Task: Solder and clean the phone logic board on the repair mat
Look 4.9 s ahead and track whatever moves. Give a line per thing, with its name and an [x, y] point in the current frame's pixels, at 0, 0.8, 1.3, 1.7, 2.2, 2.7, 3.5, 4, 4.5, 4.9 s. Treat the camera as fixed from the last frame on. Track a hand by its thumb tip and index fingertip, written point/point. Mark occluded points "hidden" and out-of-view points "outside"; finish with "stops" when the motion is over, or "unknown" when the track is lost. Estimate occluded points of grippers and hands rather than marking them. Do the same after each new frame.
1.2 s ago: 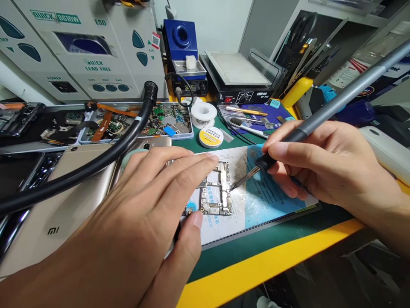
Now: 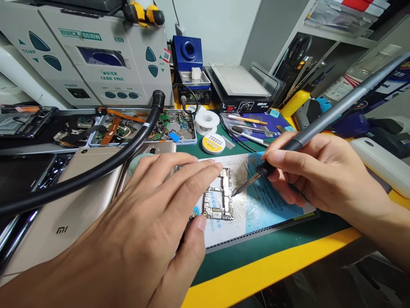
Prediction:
phone logic board: [212, 193] [211, 194] [211, 194] [212, 194] [211, 195] [211, 194] [212, 203] stops
grey soldering iron: [306, 135] [306, 137] [307, 137] [307, 137] [309, 137] [309, 137] [323, 148] [312, 152] stops
left hand: [195, 213]/[224, 173] [195, 213]/[224, 172] [195, 214]/[224, 172] [195, 213]/[224, 173] [195, 212]/[224, 173] [195, 213]/[224, 173] [212, 226]/[213, 175] [207, 215]/[209, 173] stops
right hand: [266, 155]/[275, 167] [264, 154]/[272, 168] [267, 155]/[276, 168] [267, 158]/[277, 171] [266, 155]/[275, 166] [267, 154]/[273, 166] [271, 161]/[286, 166] [265, 168]/[281, 172] [263, 166]/[284, 171] [267, 160]/[284, 172]

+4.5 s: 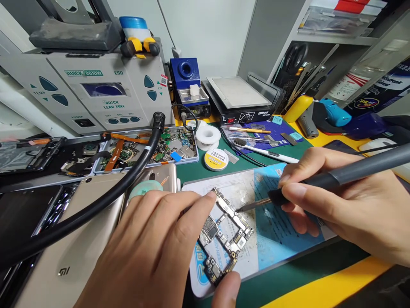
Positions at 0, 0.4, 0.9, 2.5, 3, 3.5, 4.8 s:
grey soldering iron: [327, 181] [329, 180] [330, 178] [334, 178] [339, 175] [339, 176] [340, 171]
right hand: [271, 194]/[295, 197] [275, 184]/[296, 197] [270, 198]/[295, 197] [273, 199]/[301, 198] [276, 199]/[297, 195] [277, 190]/[289, 184] [274, 200]/[290, 195]

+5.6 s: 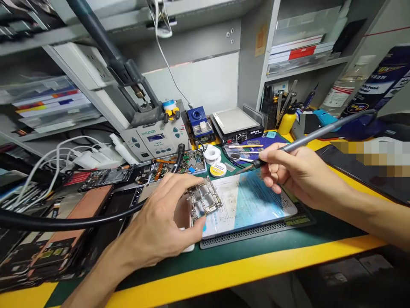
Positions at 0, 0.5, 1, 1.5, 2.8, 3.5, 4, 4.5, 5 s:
phone logic board: [203, 199] [235, 185] [229, 183] [232, 186] [233, 197] [232, 196] [232, 198] [231, 195] [231, 199]
grey soldering iron: [291, 147] [298, 147] [287, 148] [284, 149] [287, 150] [286, 152] [284, 153] stops
left hand: [195, 213]/[205, 183] [228, 203]/[243, 166] [223, 196]/[229, 159] [224, 196]/[232, 164] [224, 219]/[238, 176] [226, 218]/[238, 174] [223, 219]/[238, 174] [224, 214]/[233, 173] [225, 218]/[233, 175]
right hand: [256, 154]/[268, 162] [278, 144]/[295, 153] [266, 151]/[278, 163] [267, 152]/[274, 165] [268, 161]/[275, 170] [269, 161]/[280, 171] [267, 160]/[280, 174] [269, 160]/[277, 170] [267, 157]/[273, 166]

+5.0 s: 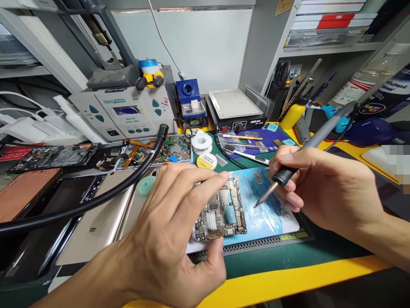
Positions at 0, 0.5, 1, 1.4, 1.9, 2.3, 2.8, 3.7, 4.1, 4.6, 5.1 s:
grey soldering iron: [304, 153] [288, 153] [283, 156] [283, 156] [284, 156] stops
left hand: [208, 231]/[227, 177] [209, 224]/[225, 182] [213, 219]/[225, 183] [212, 216]/[225, 182] [212, 219]/[226, 186] [214, 214]/[226, 184] [215, 217]/[221, 195] [211, 215]/[224, 184] [211, 215]/[224, 186] [213, 216]/[225, 182] [212, 219]/[225, 185]
right hand: [279, 158]/[285, 170] [262, 167]/[274, 177] [257, 170]/[265, 179] [255, 171]/[266, 179] [256, 171]/[265, 180] [256, 170]/[266, 179] [255, 172]/[266, 180] [255, 170]/[266, 178] [253, 169]/[264, 177] [256, 171]/[264, 179] [257, 172]/[264, 179]

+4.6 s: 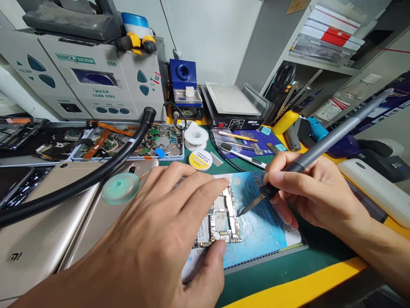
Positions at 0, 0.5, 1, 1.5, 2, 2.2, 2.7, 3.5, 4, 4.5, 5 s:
phone logic board: [215, 215] [215, 215] [215, 216] [217, 206] [202, 173] [208, 171] [239, 216] [247, 231] [246, 231] [240, 237] [239, 236]
grey soldering iron: [304, 160] [304, 160] [306, 160] [305, 150] [298, 150] [297, 151] [303, 152] [299, 158] [301, 158] [299, 159] [309, 167]
left hand: [210, 228]/[229, 187] [209, 232]/[229, 190] [207, 228]/[229, 187] [206, 213]/[228, 185] [183, 152]/[186, 184] [198, 159]/[197, 181] [204, 220]/[233, 215] [204, 238]/[240, 242] [207, 238]/[228, 235] [220, 269]/[224, 245] [220, 267]/[222, 244]
right hand: [265, 176]/[274, 186] [266, 177]/[275, 186] [264, 179]/[277, 189] [278, 156]/[288, 177] [275, 146]/[292, 160] [276, 145]/[293, 157] [284, 146]/[300, 162] [283, 151]/[298, 169] [288, 151]/[296, 169] [285, 156]/[286, 165] [293, 172]/[293, 180]

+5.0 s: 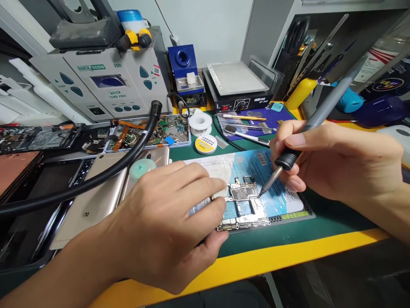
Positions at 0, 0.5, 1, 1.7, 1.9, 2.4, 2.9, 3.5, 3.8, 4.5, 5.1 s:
phone logic board: [238, 204] [243, 202] [247, 192] stops
grey soldering iron: [304, 135] [304, 139] [332, 123] [333, 122] [336, 124] [344, 124] [346, 125] [354, 125] [352, 128] [353, 132] [356, 131]
left hand: [222, 226]/[224, 210] [223, 223]/[224, 209] [226, 208]/[226, 199] [226, 204]/[232, 192] [225, 204]/[231, 193] [226, 205]/[232, 192] [227, 203]/[233, 190] [225, 204]/[231, 191] stops
right hand: [289, 142]/[287, 150] [285, 147]/[289, 154] [311, 131]/[298, 149] [302, 134]/[289, 150] [299, 136]/[290, 150] [302, 141]/[292, 151] [310, 140]/[295, 149] [309, 140]/[300, 148] [305, 143]/[300, 150] stops

